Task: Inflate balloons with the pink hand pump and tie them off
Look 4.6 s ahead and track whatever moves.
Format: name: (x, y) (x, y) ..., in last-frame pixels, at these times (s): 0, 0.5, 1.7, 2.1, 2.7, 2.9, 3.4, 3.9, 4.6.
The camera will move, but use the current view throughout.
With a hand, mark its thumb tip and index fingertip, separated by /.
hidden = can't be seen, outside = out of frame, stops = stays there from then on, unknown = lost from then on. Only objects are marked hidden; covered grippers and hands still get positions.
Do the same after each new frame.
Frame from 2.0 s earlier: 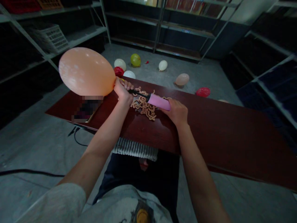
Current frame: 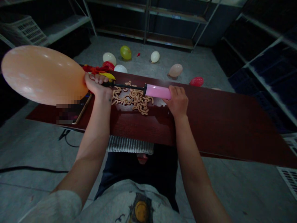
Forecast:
peach balloon: (66, 65) (65, 66) (48, 74) (49, 73) (61, 60) (61, 64) (49, 72) (52, 72) (66, 67)
pink hand pump: (150, 90) (140, 96) (151, 90) (147, 92) (139, 94) (139, 93) (152, 90) (148, 93) (141, 96)
right hand: (163, 96)/(168, 88) (146, 104)/(152, 97) (164, 94)/(168, 85) (157, 99)/(161, 91) (146, 102)/(152, 95) (148, 100)/(154, 93) (165, 95)/(170, 86) (159, 98)/(164, 93) (145, 102)/(153, 98)

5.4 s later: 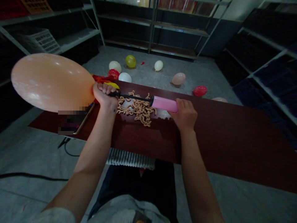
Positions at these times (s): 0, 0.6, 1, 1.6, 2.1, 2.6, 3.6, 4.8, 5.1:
peach balloon: (53, 83) (70, 76) (65, 79) (54, 83) (64, 77) (62, 74) (53, 84) (56, 85) (52, 86)
pink hand pump: (158, 102) (145, 107) (145, 104) (158, 103) (145, 106) (144, 105) (157, 104) (155, 103) (160, 103)
left hand: (98, 80)/(100, 90) (114, 83)/(118, 94) (109, 82)/(111, 92) (97, 82)/(100, 90) (105, 82)/(116, 91) (111, 82)/(116, 94) (98, 81)/(104, 91) (102, 83)/(106, 93) (98, 82)/(104, 93)
right hand: (169, 108)/(175, 100) (148, 114)/(156, 108) (154, 109)/(159, 103) (168, 108)/(174, 101) (153, 113)/(159, 107) (150, 112)/(157, 104) (167, 109)/(172, 103) (167, 107)/(173, 100) (171, 106)/(178, 101)

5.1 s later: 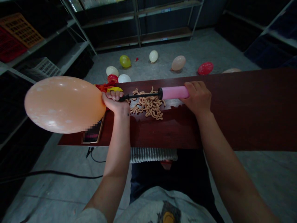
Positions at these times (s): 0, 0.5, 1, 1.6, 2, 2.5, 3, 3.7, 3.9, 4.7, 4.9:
peach balloon: (65, 105) (76, 97) (77, 98) (63, 105) (61, 101) (83, 90) (39, 72) (71, 58) (78, 71) outside outside
pink hand pump: (166, 93) (151, 101) (152, 99) (165, 93) (157, 98) (155, 99) (153, 97) (160, 97) (159, 96) (152, 99) (152, 98)
left hand: (102, 90)/(110, 99) (114, 87)/(120, 98) (115, 89)/(120, 98) (99, 86)/(110, 98) (102, 87)/(111, 97) (123, 84)/(128, 93) (105, 72)/(107, 82) (126, 67)/(131, 81) (130, 72)/(135, 83) (87, 68)/(94, 80) (70, 61)/(84, 75)
right hand: (179, 93)/(184, 85) (160, 106)/(165, 98) (161, 101)/(164, 95) (178, 95)/(182, 86) (167, 101)/(171, 94) (161, 106)/(164, 99) (161, 105)/(163, 98) (162, 104)/(165, 97) (163, 104)/(166, 97) (159, 106)/(162, 97) (160, 106)/(163, 96)

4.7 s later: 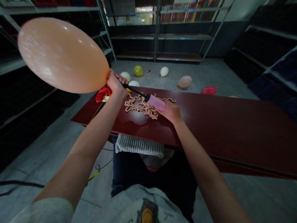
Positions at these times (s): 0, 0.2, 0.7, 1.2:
peach balloon: (64, 56) (53, 47) (99, 64) (88, 65)
left hand: (113, 70)/(115, 78) (104, 63)/(110, 74) (132, 75)/(137, 85) (129, 77)/(133, 86)

